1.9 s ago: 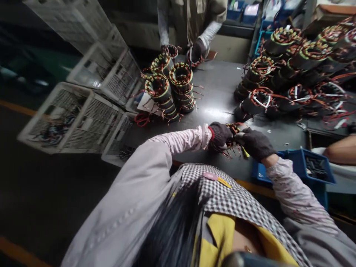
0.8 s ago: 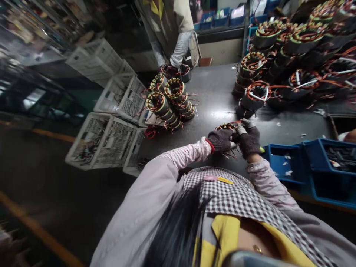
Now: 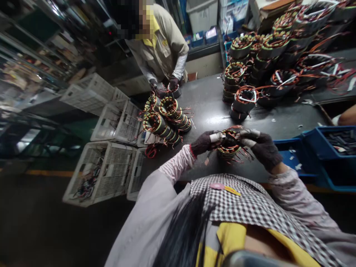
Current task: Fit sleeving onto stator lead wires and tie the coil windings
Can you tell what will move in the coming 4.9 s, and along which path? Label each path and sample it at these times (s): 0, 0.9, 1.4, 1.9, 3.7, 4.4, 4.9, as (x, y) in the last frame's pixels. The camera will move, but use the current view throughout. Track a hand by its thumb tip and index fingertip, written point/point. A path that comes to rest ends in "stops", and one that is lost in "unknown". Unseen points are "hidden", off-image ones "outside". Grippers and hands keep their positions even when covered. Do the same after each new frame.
wound stator with lead wires: (229, 142) (225, 142) (227, 141) (237, 146) (230, 143) stops
left hand: (227, 133)/(218, 140) (220, 150)/(224, 147) (223, 149)/(223, 144) (264, 140)/(258, 128) (233, 139)/(229, 137) (243, 138)/(238, 137) (239, 139)/(230, 138)
right hand: (235, 138)/(235, 136) (326, 166)/(335, 168) (333, 164)/(348, 166) unknown

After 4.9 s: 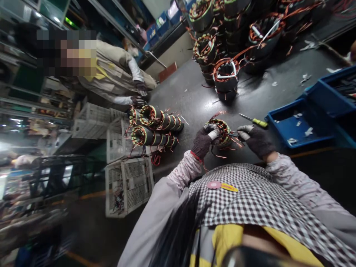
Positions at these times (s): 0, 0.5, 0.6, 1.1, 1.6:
wound stator with lead wires: (219, 133) (226, 135) (227, 135) (220, 131) (225, 132)
left hand: (223, 130)/(216, 129) (230, 126)/(223, 123) (230, 126)/(223, 122) (218, 127)/(209, 126) (229, 119)/(219, 117)

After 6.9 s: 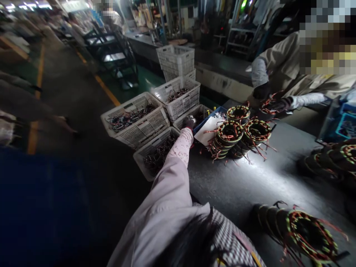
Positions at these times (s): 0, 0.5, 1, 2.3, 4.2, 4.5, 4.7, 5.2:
wound stator with lead wires: (308, 236) (308, 236) (314, 238) (296, 227) (303, 228) (245, 186) (230, 183) (245, 191)
wound stator with lead wires: hidden hidden hidden hidden hidden (291, 228) (291, 228) (288, 221)

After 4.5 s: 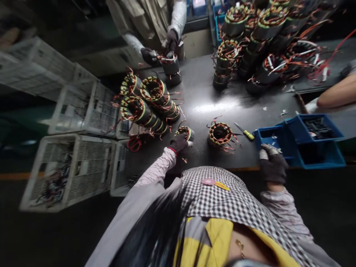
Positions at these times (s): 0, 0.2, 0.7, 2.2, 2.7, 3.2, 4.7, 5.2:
wound stator with lead wires: (185, 136) (177, 143) (180, 141) (180, 141) (180, 141) hidden hidden hidden
wound stator with lead wires: (220, 134) (220, 134) (217, 132) (218, 133) (219, 134) (177, 135) (175, 141) (175, 141)
left hand: (191, 143)/(190, 139) (183, 147)/(182, 142) (220, 143)/(219, 139) (229, 147)/(223, 143) (225, 142)/(224, 139) (188, 145)/(183, 140) (221, 148)/(224, 140) (218, 147)/(218, 144)
right hand: (261, 149)/(258, 145) (240, 132)/(239, 128) (219, 132)/(221, 128) (223, 114)/(223, 118) (261, 126)/(263, 121) (274, 139)/(273, 139) (230, 127)/(232, 129) (221, 139)/(219, 136)

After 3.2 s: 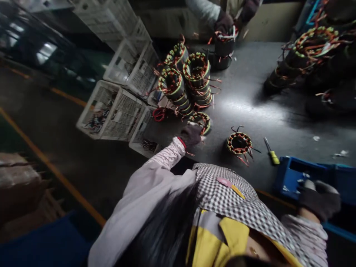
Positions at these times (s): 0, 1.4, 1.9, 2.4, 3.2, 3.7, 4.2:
wound stator with lead wires: (239, 143) (235, 149) (234, 148) (236, 150) (232, 146) (237, 146) (191, 127)
left hand: (204, 139)/(202, 132) (236, 158)/(243, 152) (233, 156)/(235, 152) (239, 147)/(241, 147) (233, 161)/(231, 157) (236, 154)/(238, 151) (191, 138)/(190, 131)
right hand: (306, 181)/(304, 180) (259, 143)/(259, 146) (242, 150)/(240, 146) (237, 150)/(236, 148) (243, 130)/(244, 130) unknown

